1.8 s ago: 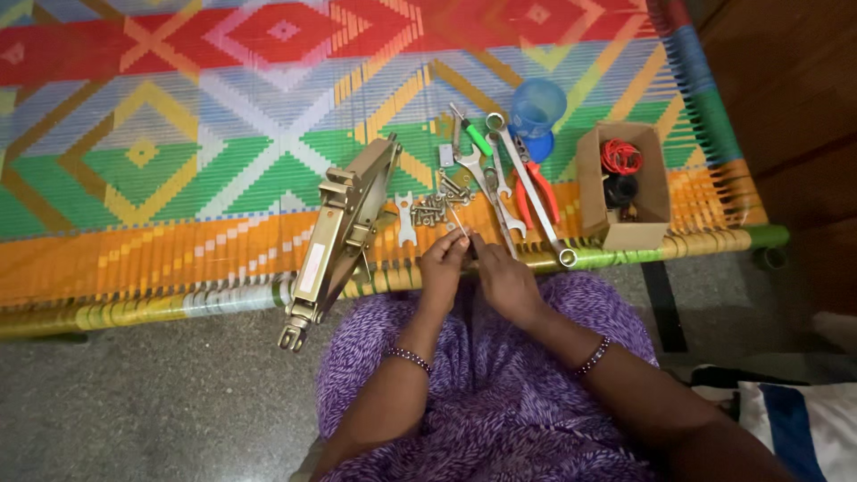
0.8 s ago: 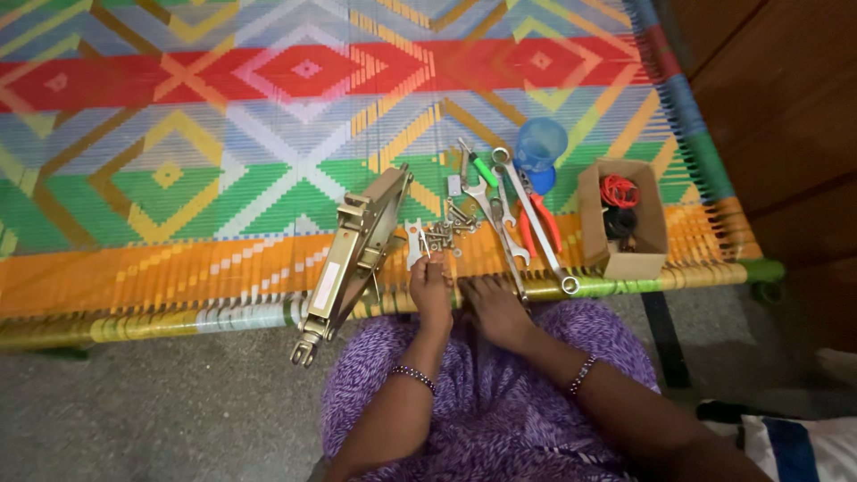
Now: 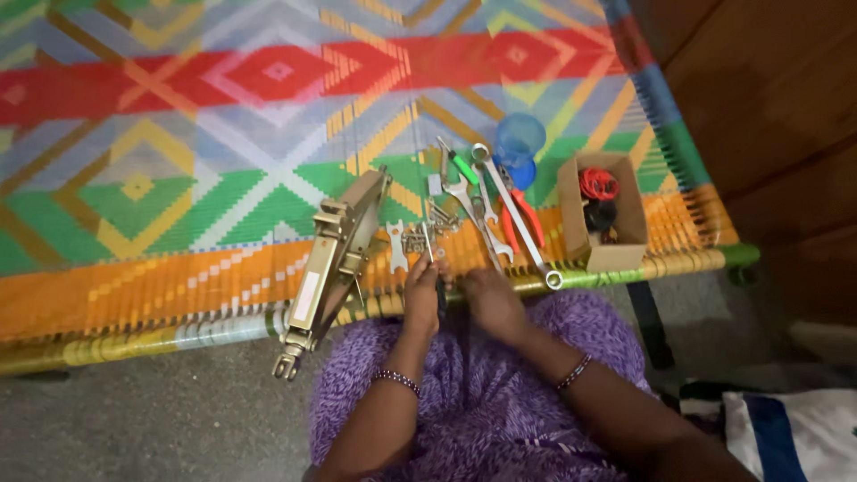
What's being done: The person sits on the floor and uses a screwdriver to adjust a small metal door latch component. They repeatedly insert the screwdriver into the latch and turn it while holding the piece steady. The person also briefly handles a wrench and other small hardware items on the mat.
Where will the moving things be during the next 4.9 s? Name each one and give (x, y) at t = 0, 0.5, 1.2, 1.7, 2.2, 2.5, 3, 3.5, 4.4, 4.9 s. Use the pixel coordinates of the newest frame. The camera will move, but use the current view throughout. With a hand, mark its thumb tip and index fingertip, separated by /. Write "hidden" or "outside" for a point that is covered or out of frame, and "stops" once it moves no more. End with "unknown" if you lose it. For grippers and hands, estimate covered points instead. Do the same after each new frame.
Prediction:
black-handled screwdriver: (437, 273) (443, 265) (441, 272) (447, 276) (456, 272) (460, 275) (457, 268) (447, 269) (451, 272) hidden
long dark metal ring spanner: (489, 245) (493, 231) (626, 198) (631, 205) stops
small silver open-end wrench: (485, 197) (485, 197) (485, 197) (485, 197) (485, 197) (485, 197) (485, 197) (485, 197) (490, 208) (460, 267)
left hand: (436, 264)/(439, 247) (442, 265)/(431, 242) (441, 266)/(432, 246) (445, 266)/(442, 246) (453, 274)/(441, 243) (459, 278)/(438, 237) (462, 275)/(447, 250) (449, 266)/(449, 259) (451, 264)/(453, 257) (453, 257)/(455, 258)
right hand: (470, 294)/(461, 282) (497, 263)/(499, 240) (623, 222)/(631, 204) (566, 212)/(573, 203) (463, 257)/(463, 248) (467, 259)/(459, 255) (463, 259)/(457, 260) (498, 220)/(496, 208) (494, 229)/(500, 224) (463, 274)/(460, 280)

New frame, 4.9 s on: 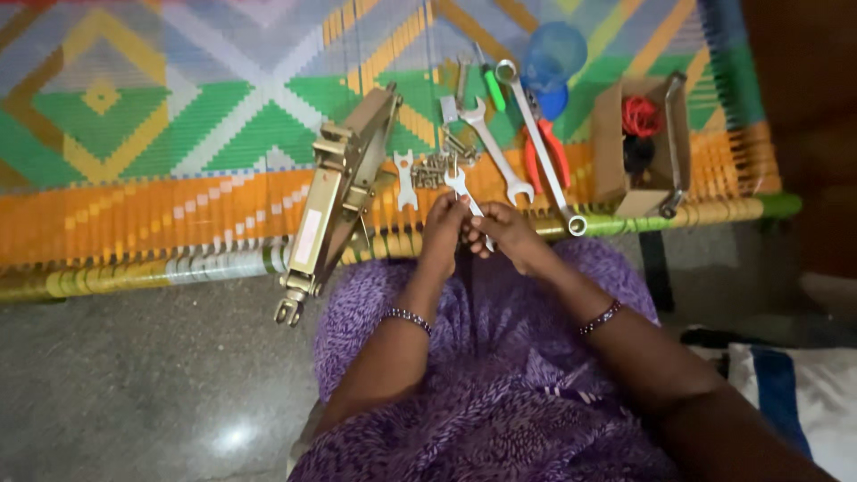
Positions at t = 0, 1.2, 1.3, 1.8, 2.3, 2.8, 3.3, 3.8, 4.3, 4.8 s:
black-handled screwdriver: hidden (465, 213) (465, 215) (465, 215) (445, 223) (448, 247) (471, 271) (468, 252) (470, 253) (477, 266)
small silver open-end wrench: (473, 209) (472, 233) (472, 234) (468, 240) (459, 238) (473, 260) (541, 242) (508, 245) (495, 263) (494, 272)
left hand: (466, 197)/(467, 199) (481, 215)/(481, 217) (482, 215)/(480, 218) (480, 219)/(479, 223) (460, 231)/(466, 213) (479, 251)/(476, 245) (469, 256)/(490, 257) (472, 241)/(479, 237) (470, 244)/(476, 240) (433, 219)/(439, 215)
right hand: (476, 216)/(472, 223) (485, 196)/(489, 207) (489, 194)/(495, 210) (487, 201)/(495, 209) (499, 198)/(483, 205) (484, 232)/(464, 232) (535, 206)/(530, 212) (503, 226)/(494, 222) (488, 241)/(474, 239) (481, 266)/(478, 257)

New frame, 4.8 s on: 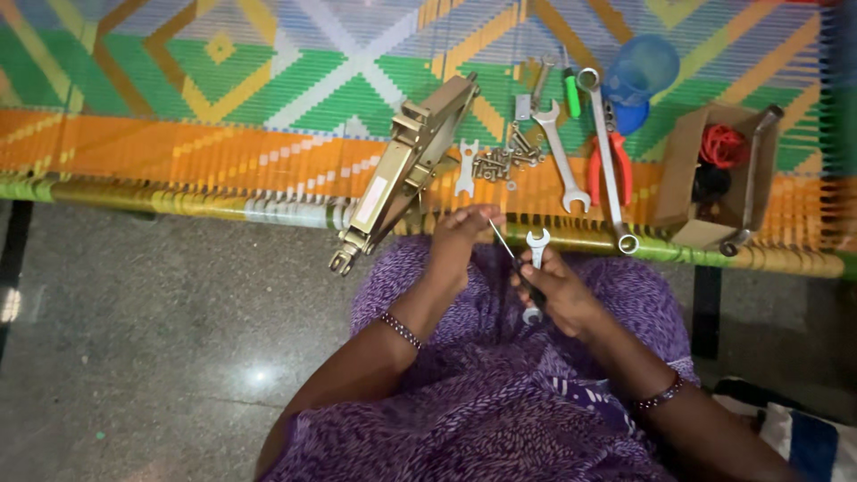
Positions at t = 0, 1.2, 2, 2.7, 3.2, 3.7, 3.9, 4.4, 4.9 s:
black-handled screwdriver: (520, 268) (518, 262) (519, 271) (521, 254) (503, 266) (506, 252) stops
small silver open-end wrench: (536, 277) (544, 257) (531, 263) (533, 247) (520, 264) (518, 246) (518, 243) (527, 233) (526, 236)
left hand: (485, 213)/(492, 210) (522, 248)/(525, 251) (532, 254)/(535, 256) (528, 259)/(524, 255) (522, 256)/(523, 261) (519, 235)/(520, 241) (517, 234)/(520, 237) (501, 230)/(509, 224) (501, 233)/(508, 225)
right hand: (524, 268)/(522, 259) (550, 238)/(544, 242) (538, 244)/(538, 250) (552, 233)/(553, 240) (556, 229)/(572, 226) (510, 270)/(507, 241) (510, 271)/(507, 239) (520, 262)/(513, 230) (525, 255)/(514, 241)

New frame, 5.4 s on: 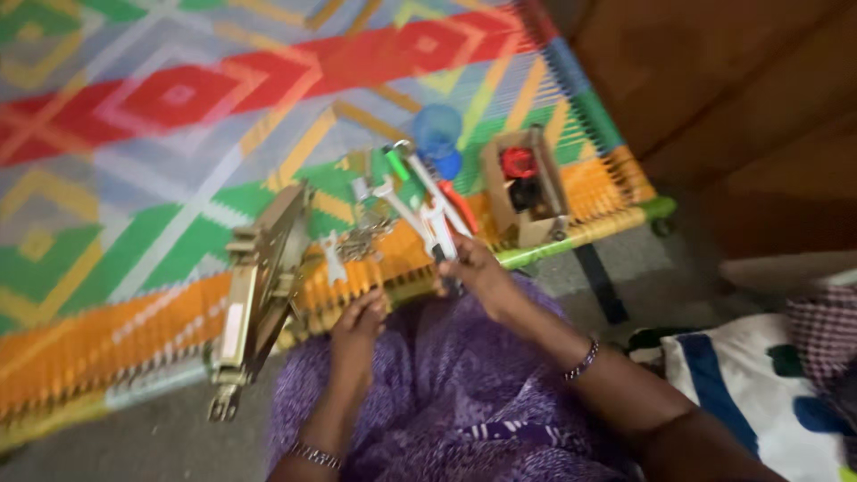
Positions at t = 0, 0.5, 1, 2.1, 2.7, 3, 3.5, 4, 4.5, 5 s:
black-handled screwdriver: (439, 253) (515, 188) (515, 189) hidden hidden hidden hidden hidden hidden hidden
small silver open-end wrench: (446, 241) (520, 180) (519, 178) (521, 174) (523, 166) (513, 180) hidden hidden hidden hidden
left hand: (377, 306)/(381, 293) (364, 302)/(368, 293) (365, 301)/(370, 293) (367, 299)/(373, 292) (366, 298)/(371, 292) (366, 298)/(372, 290) (365, 301)/(371, 292) stops
right hand: (441, 267)/(436, 249) (521, 192)/(524, 185) (524, 181)/(523, 180) (534, 180)/(529, 172) (539, 171)/(522, 157) (536, 184)/(526, 172) (526, 196)/(519, 186) (538, 189)/(530, 177) (514, 197)/(503, 182) (511, 191)/(507, 184)

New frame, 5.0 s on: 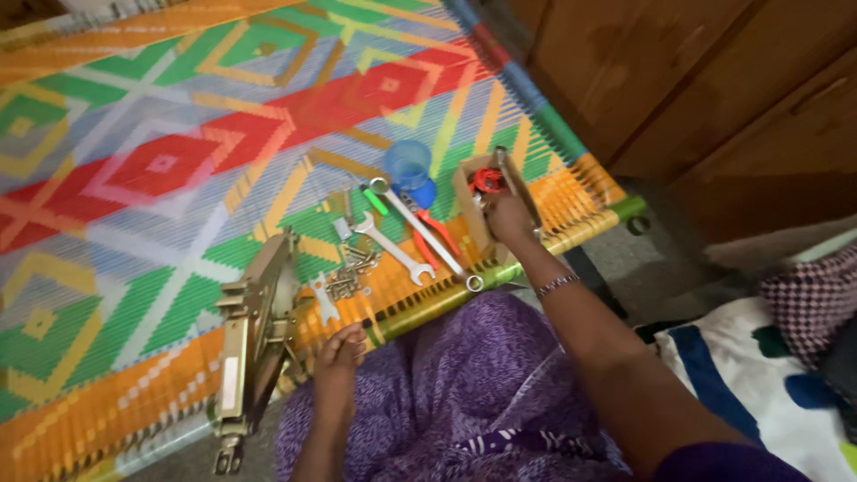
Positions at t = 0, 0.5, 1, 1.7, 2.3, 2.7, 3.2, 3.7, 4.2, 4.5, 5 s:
green-handled screwdriver: (371, 195) (371, 195) (371, 195) (371, 195) (371, 195) (371, 195) (371, 195) (357, 183) (353, 190) (354, 206) (382, 251)
small grey rectangular latch piece: (341, 228) (341, 228) (341, 228) (341, 228) (341, 228) (341, 228) (341, 228) (341, 228) (341, 228) (341, 236) (364, 255)
left hand: (353, 338)/(359, 327) (351, 335)/(355, 323) (349, 339)/(354, 327) (345, 333)/(350, 323) (342, 336)/(346, 326) (338, 330)/(343, 322) (338, 340)/(344, 330) (350, 342)/(358, 333) (347, 346)/(353, 336) (345, 346)/(351, 336) (353, 335)/(356, 323)
right hand: (488, 208)/(484, 202) (415, 270)/(411, 260) (342, 450)/(299, 432) outside (399, 467)/(337, 460) (393, 281)/(376, 255) (381, 219)/(378, 211) (353, 208)/(360, 190) (353, 204)/(354, 202) (348, 245)/(347, 231) (375, 267)/(377, 253)

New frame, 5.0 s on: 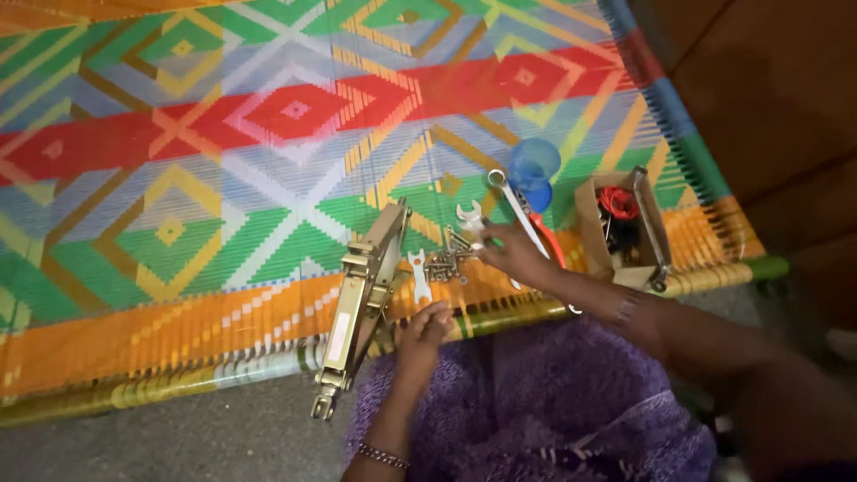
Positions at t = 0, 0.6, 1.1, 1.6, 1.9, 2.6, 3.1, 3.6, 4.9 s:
green-handled screwdriver: (489, 241) (489, 308) (627, 236) (607, 265) (593, 285) (550, 347) (524, 356) (524, 354) (527, 346)
small grey rectangular latch piece: (475, 241) (473, 321) (469, 328) (443, 324) (446, 318) (473, 336) (467, 333) (467, 331) (480, 327)
small tarnished metal spanner: hidden (464, 291) (617, 217) (608, 215) hidden hidden hidden hidden hidden
left hand: (445, 316)/(447, 304) (475, 321)/(479, 303) (442, 310)/(460, 305) (418, 314)/(428, 309) (429, 319)/(431, 303) (458, 319)/(462, 287) (455, 318)/(459, 291) (459, 321)/(461, 290) (470, 325)/(473, 300)
right hand: (479, 256)/(482, 241) (481, 326)/(469, 301) (601, 239)/(603, 221) (604, 218)/(597, 214) (628, 217)/(624, 207) (548, 354)/(533, 321) (527, 363)/(513, 337) (524, 361)/(510, 336) (530, 356)/(514, 338)

